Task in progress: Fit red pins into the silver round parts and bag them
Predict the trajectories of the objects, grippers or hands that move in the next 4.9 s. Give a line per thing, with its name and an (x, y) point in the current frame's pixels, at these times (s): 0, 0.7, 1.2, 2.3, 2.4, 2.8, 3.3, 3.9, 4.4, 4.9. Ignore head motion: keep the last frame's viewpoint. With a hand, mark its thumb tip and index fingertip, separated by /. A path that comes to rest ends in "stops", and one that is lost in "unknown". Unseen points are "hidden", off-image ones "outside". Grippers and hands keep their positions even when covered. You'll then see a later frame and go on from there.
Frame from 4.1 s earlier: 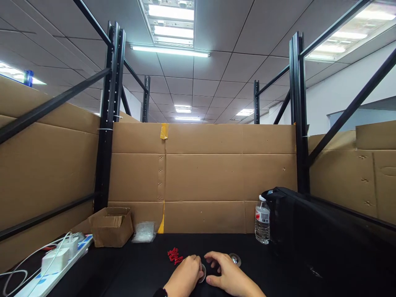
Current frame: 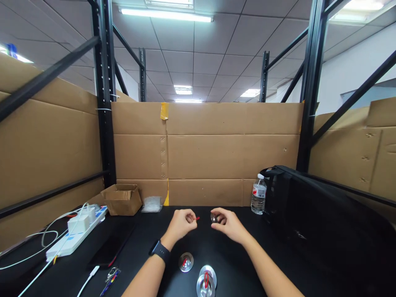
silver round part: (215, 218) (231, 224) hidden hidden hidden hidden hidden hidden hidden hidden
silver round part: (205, 287) (205, 287) (204, 291) (208, 237) (208, 237) (212, 215) (207, 223) (231, 227) (229, 223) (229, 223)
silver round part: (208, 274) (208, 274) (208, 274) (208, 274) (208, 274) (208, 274) (208, 274) (208, 274) (198, 251) (193, 245)
red pin: (205, 283) (205, 283) hidden (210, 233) (210, 233) (212, 214) (208, 223) (184, 226) hidden hidden
red pin: (207, 275) (207, 275) (207, 275) (207, 275) (207, 275) (207, 275) (207, 275) (207, 275) (204, 264) (201, 255)
left hand: (194, 223)/(196, 223) (210, 278)/(216, 256) outside/(226, 287) (208, 230)/(211, 232) (208, 228)/(211, 231) (206, 221)/(207, 221) (205, 228)/(205, 227) (183, 226)/(184, 225) (210, 255)/(215, 252) (202, 242)/(202, 244)
right hand: (213, 228)/(212, 215) (231, 230)/(229, 220) (227, 227)/(225, 218) (209, 249)/(208, 237) (209, 249)/(208, 238) (210, 223)/(208, 210) (205, 230)/(201, 218) (234, 231)/(231, 226) (223, 229)/(220, 218) (212, 244)/(206, 225)

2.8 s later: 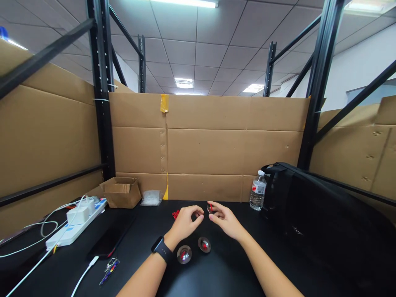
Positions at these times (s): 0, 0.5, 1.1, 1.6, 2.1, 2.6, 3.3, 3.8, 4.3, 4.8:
silver round part: (211, 210) (206, 218) (229, 221) (228, 218) (228, 218) (228, 218) hidden hidden hidden hidden
silver round part: (204, 245) (204, 245) (204, 245) (204, 247) (202, 237) (210, 235) (208, 217) (229, 220) (229, 218) hidden
silver round part: (184, 254) (184, 254) (184, 254) (184, 254) (184, 254) (184, 254) (184, 254) (184, 254) (186, 253) (211, 227)
red pin: (211, 209) (207, 217) (183, 220) hidden hidden hidden hidden hidden hidden hidden
red pin: (204, 246) (204, 246) (204, 246) (205, 244) (205, 242) (206, 240) (192, 226) (184, 217) hidden hidden
red pin: (184, 256) (184, 256) (184, 256) (184, 256) (184, 256) (184, 256) (184, 256) (184, 256) (183, 256) (198, 231)
left hand: (204, 216)/(206, 216) (204, 222)/(204, 222) (181, 219)/(182, 219) (208, 248)/(212, 245) (200, 236)/(200, 237) (206, 241)/(209, 239) (204, 217)/(204, 218) (184, 219)/(183, 217) (182, 256)/(185, 247) (203, 230)/(207, 233)
right hand: (209, 218)/(207, 205) (204, 224)/(200, 213) (232, 226)/(229, 221) (222, 223)/(218, 212) (210, 238)/(205, 219) (210, 249)/(206, 236) (207, 226)/(204, 211) (230, 225)/(228, 218) (229, 224)/(226, 211) (208, 240)/(205, 227)

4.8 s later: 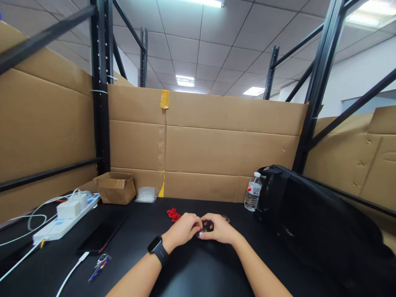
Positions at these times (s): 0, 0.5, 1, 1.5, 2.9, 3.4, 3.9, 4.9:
silver round part: (206, 226) (211, 210) (204, 216) (223, 199) hidden hidden hidden hidden
red pin: (193, 229) (209, 207) (203, 217) (191, 204) hidden hidden hidden hidden
left hand: (198, 228)/(202, 232) (198, 211)/(199, 212) (203, 220)/(205, 220) (187, 207)/(190, 204) unknown
right hand: (202, 239)/(199, 225) (208, 211)/(206, 210) (201, 226)/(200, 212) (218, 202)/(221, 193) (220, 222)/(220, 217) (222, 222)/(219, 217) (224, 227)/(219, 219) (222, 225)/(219, 217)

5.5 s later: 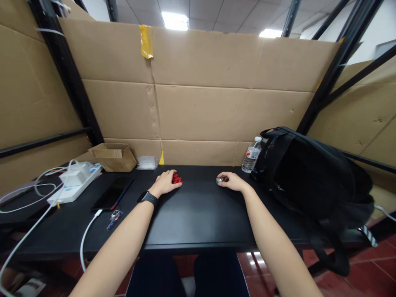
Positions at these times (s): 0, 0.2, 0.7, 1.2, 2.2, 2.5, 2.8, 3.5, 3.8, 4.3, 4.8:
stack of silver round parts: (220, 180) (220, 180) (218, 178) (218, 178) (220, 175) (229, 171) (235, 171) (238, 174) (236, 174) (230, 172) (222, 175)
left hand: (180, 183)/(177, 172) (179, 182)/(178, 174) (180, 184)/(181, 175) (181, 184)/(182, 174) (181, 185)/(181, 174) (180, 185)/(181, 174) (181, 185)/(181, 174) (181, 185)/(181, 175) (181, 185)/(182, 175) (181, 185)/(182, 175) (180, 174)/(180, 173)
right hand: (220, 185)/(217, 179) (220, 185)/(217, 179) (218, 183)/(215, 174) (217, 183)/(217, 174) (222, 177)/(221, 171) (229, 169)/(230, 167) (235, 165)/(238, 170) (236, 167)/(239, 168) (234, 167)/(238, 170) (228, 177)/(230, 174) (218, 178)/(222, 175)

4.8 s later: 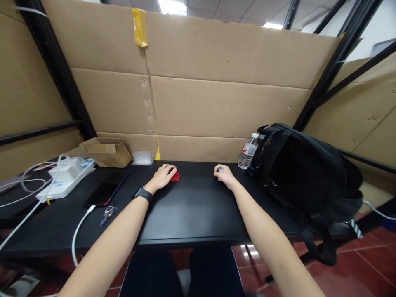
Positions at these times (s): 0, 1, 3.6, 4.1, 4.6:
stack of silver round parts: (218, 171) (242, 167) (218, 170) stops
right hand: (215, 174)/(218, 171) (245, 162)/(244, 162) (217, 173)/(217, 173) stops

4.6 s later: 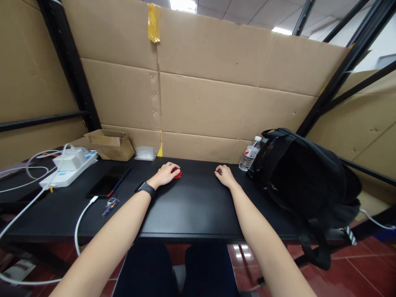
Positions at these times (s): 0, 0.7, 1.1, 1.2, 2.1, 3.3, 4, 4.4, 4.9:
red pin: hidden hidden hidden hidden hidden hidden (185, 167) (191, 168) (193, 169)
left hand: (180, 170)/(179, 169) (178, 181)/(170, 165) (178, 182)/(171, 167) unknown
right hand: (216, 172)/(216, 172) (218, 179)/(225, 169) (217, 179)/(225, 169) unknown

